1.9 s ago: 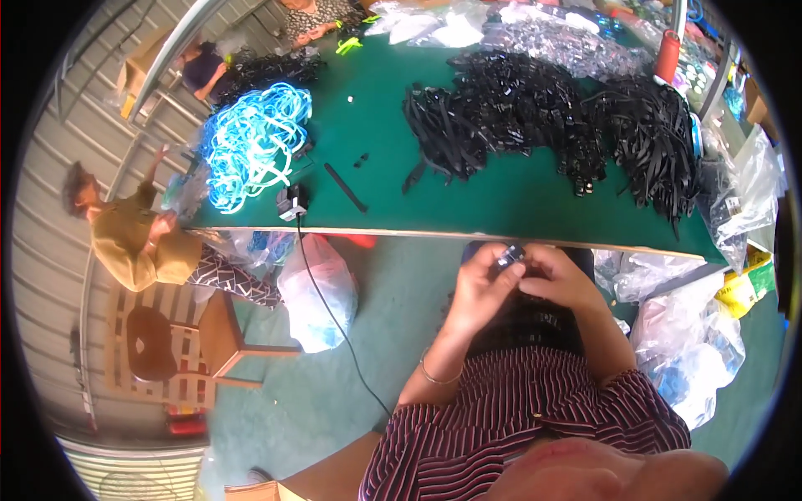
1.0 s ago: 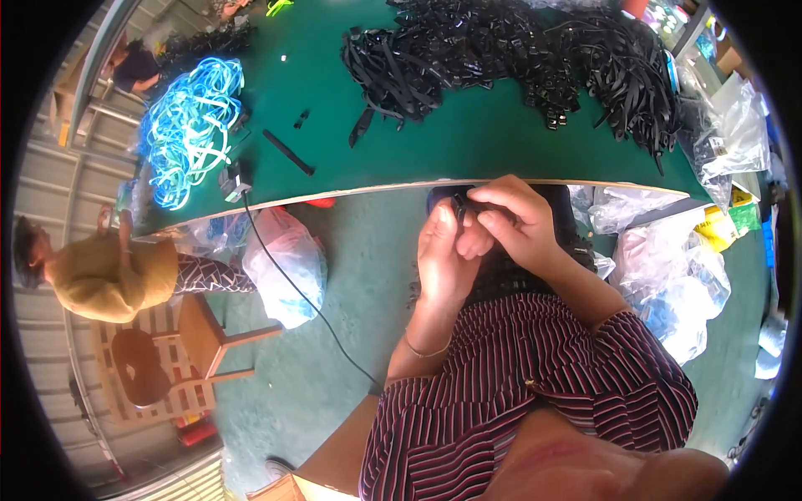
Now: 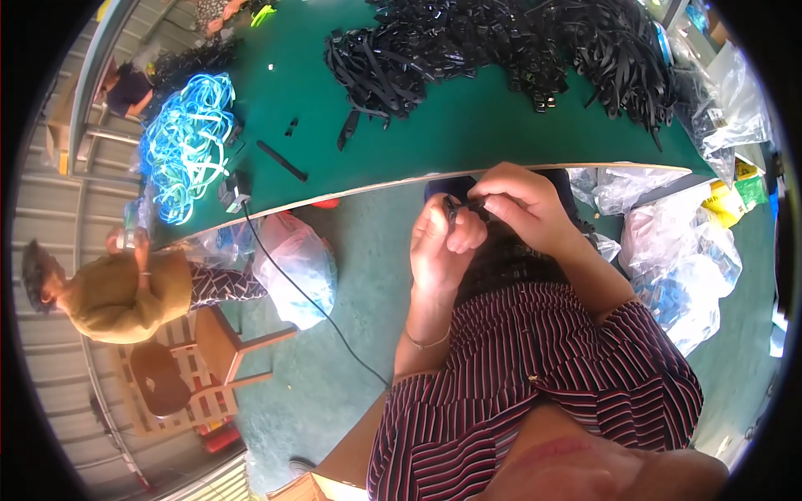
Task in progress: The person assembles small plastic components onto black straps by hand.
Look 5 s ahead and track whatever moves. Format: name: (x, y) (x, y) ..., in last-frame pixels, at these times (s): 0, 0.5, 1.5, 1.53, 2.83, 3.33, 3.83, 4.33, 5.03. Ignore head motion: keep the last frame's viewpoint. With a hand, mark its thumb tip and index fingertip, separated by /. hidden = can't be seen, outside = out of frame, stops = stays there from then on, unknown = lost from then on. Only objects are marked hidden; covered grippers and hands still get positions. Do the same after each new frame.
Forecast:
black strap with plastic buckle: (465, 207) (460, 211) (470, 218) (470, 217) (481, 218) (480, 225) (472, 226) (484, 228) (509, 226)
left hand: (427, 210)/(457, 219) (418, 221)/(448, 226) (437, 219)/(469, 229) (439, 219)/(470, 228) (466, 220)/(473, 216) (460, 228)/(465, 229) (454, 228)/(456, 230) (484, 233)/(472, 223) (495, 231)/(500, 242)
right hand: (487, 201)/(479, 185) (486, 196)/(479, 203) (486, 209)/(486, 224) (485, 208)/(485, 224) (485, 233)/(485, 215) (485, 233)/(480, 212) (471, 238)/(466, 218) (489, 228)/(500, 229) (508, 230)/(512, 226)

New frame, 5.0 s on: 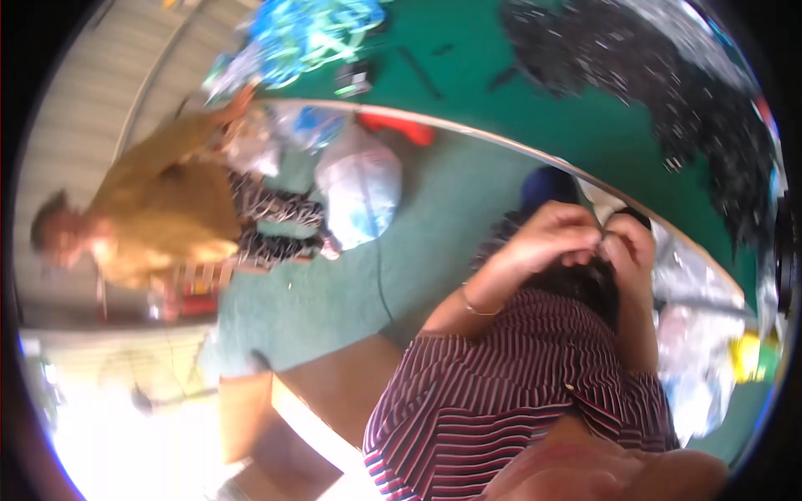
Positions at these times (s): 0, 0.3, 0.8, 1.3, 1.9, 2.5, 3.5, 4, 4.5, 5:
black strap with plastic buckle: (603, 238) (612, 240) (604, 211) (589, 205) (613, 218) (611, 262) hidden hidden hidden hidden
black strap: hidden hidden hidden hidden hidden hidden (719, 177) (671, 144) (599, 155) (691, 202)
black strap: hidden hidden hidden hidden hidden hidden hidden (501, 39) (597, 147) (677, 191)
left hand: (593, 233)/(588, 247) (602, 235)/(603, 240) (595, 209)/(594, 219) (569, 199)/(563, 207) (595, 207)/(593, 213) (519, 242)/(532, 225) (504, 120)/(501, 110) (511, 40)/(507, 44) (578, 177)/(579, 174) (644, 130)/(641, 116)
right hand: (599, 241)/(602, 240) (599, 239)/(604, 225) (596, 219)/(601, 201) (580, 216)/(587, 191) (609, 231)/(619, 205) (620, 285)/(624, 266) (717, 172)/(717, 166) (652, 147)/(639, 146) (615, 112)/(596, 110) (685, 191)/(672, 186)

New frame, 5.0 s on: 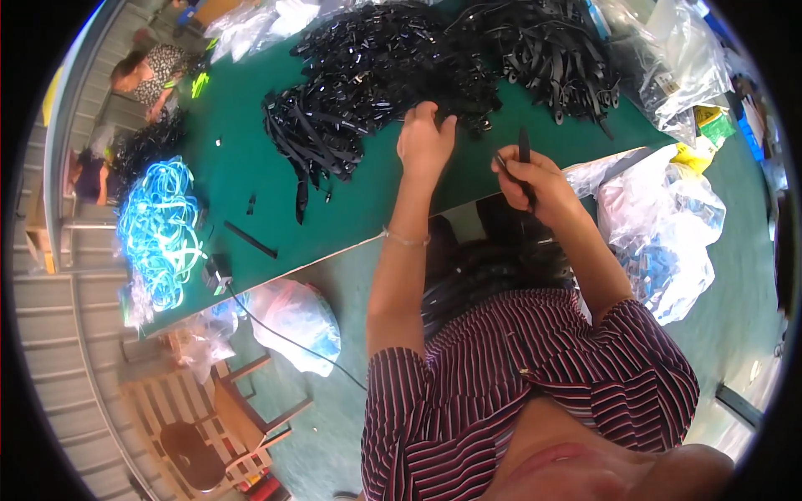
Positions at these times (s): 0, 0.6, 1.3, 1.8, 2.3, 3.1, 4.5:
black strap: (525, 163) (506, 169) (436, 218) (456, 245) (457, 232) (444, 261) (437, 255)
black strap: (505, 167) (485, 183) (423, 244) (443, 252) (447, 249) (431, 271) hidden
black plastic buckle piece: (441, 118) (441, 192) (409, 248) (433, 241) (439, 254) (422, 280) (426, 273)
left hand: (449, 122)/(438, 112) (430, 184)/(439, 175) (388, 248)/(412, 240) (429, 242)/(428, 243) (429, 254)/(429, 247) (406, 285)/(417, 282) (424, 278)/(420, 274)
right hand: (512, 161)/(498, 166) (491, 181)/(483, 186) (426, 238)/(428, 242) (446, 243)/(444, 236) (446, 235)/(442, 243) (432, 278)/(424, 270) (433, 258)/(441, 260)

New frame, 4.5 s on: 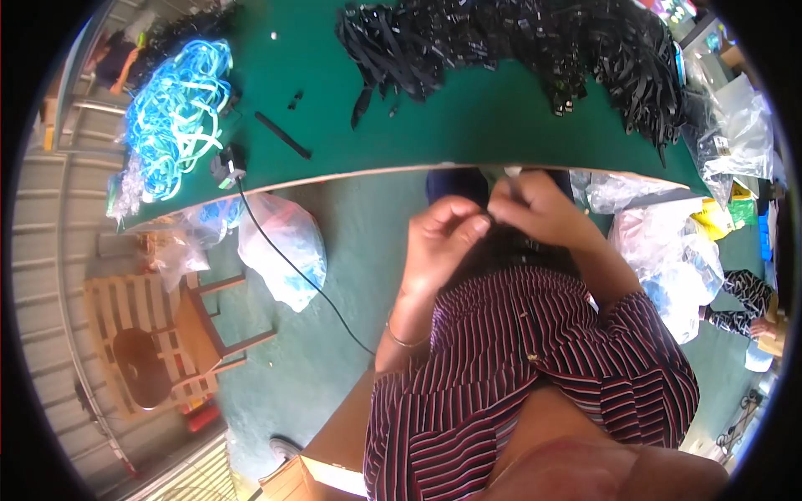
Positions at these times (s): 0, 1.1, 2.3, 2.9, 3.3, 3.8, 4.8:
black strap: (504, 200) (510, 210) (509, 210) (490, 185) (477, 200) (488, 198) (489, 207)
black plastic buckle piece: (486, 215) (492, 206) (475, 199) (469, 188) (463, 198) (473, 199) (473, 205)
left hand: (482, 220)/(478, 215) (484, 213)/(487, 211) (494, 203)/(486, 196) (444, 182)/(472, 197) (436, 191)/(470, 207) (445, 190)/(477, 215) (455, 203)/(478, 207)
right hand: (500, 202)/(505, 207) (504, 223)/(495, 195) (500, 214)/(497, 204) (495, 189)/(499, 176) (486, 206)/(488, 196) (495, 202)/(500, 189) (501, 211)/(487, 200)

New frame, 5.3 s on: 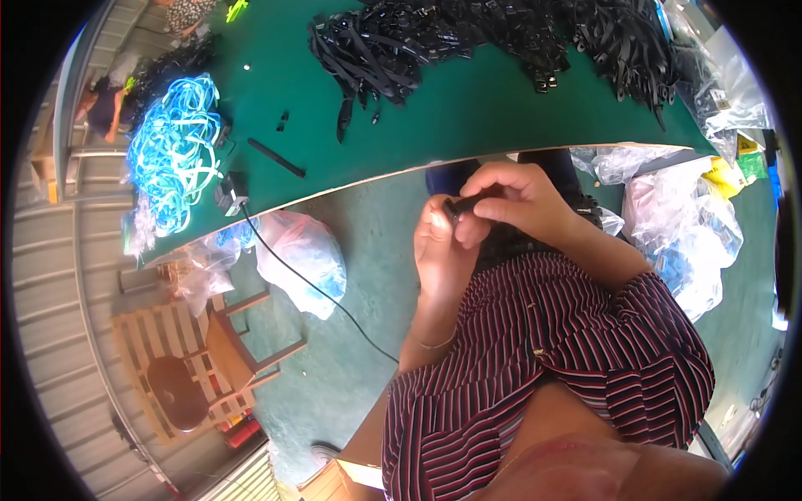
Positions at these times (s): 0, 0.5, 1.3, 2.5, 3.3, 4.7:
black strap: (476, 199) (486, 202) (483, 204) (484, 212) (470, 223) (544, 210)
black plastic buckle piece: (451, 208) (466, 207) (468, 206) (464, 220) (464, 222) hidden
left hand: (432, 210)/(462, 214) (451, 209)/(462, 204) (457, 209)/(460, 199) (459, 223)/(458, 216) (471, 228)/(463, 221) (465, 260)/(474, 235)
right hand: (479, 207)/(468, 194) (477, 207)/(476, 196) (479, 214)/(475, 201) (476, 230)/(470, 209) (474, 218)/(488, 215) (553, 217)/(549, 201)

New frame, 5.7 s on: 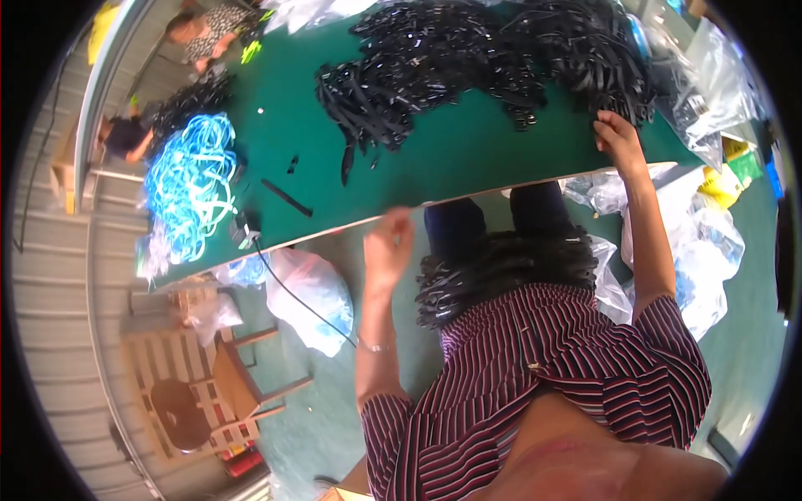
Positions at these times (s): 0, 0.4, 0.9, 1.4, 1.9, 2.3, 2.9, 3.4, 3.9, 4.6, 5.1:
black strap: (603, 113) (571, 140) (486, 164) (518, 222) (559, 202) (582, 180) (573, 177) (525, 213) (516, 229) (527, 231) (517, 218)
black strap: (347, 160) (347, 152) (434, 178) (507, 202) (548, 201) (566, 179) (544, 182) (498, 211) (492, 226) (505, 244) (498, 244)
black plastic buckle piece: hidden hidden hidden hidden hidden (509, 110) (483, 138) (481, 212) (477, 228) (493, 244) (489, 247)
left hand: (409, 224)/(404, 214) (345, 171)/(336, 168) (450, 206)/(452, 201) (512, 270)/(510, 263) (515, 283)/(513, 275) (514, 117)/(498, 104) (486, 146)/(480, 142) (469, 212)/(486, 213) (462, 229)/(483, 235) (485, 249)/(485, 244) (481, 246)/(488, 238)
right hand: (597, 124)/(592, 117) (571, 160)/(555, 145) (467, 200)/(457, 195) (520, 168)/(490, 176) (560, 172)/(542, 171) (572, 175)/(552, 175) (551, 184)/(537, 176) (504, 221)/(498, 207) (495, 239)/(489, 223) (514, 236)/(515, 244) (496, 249)/(493, 241)

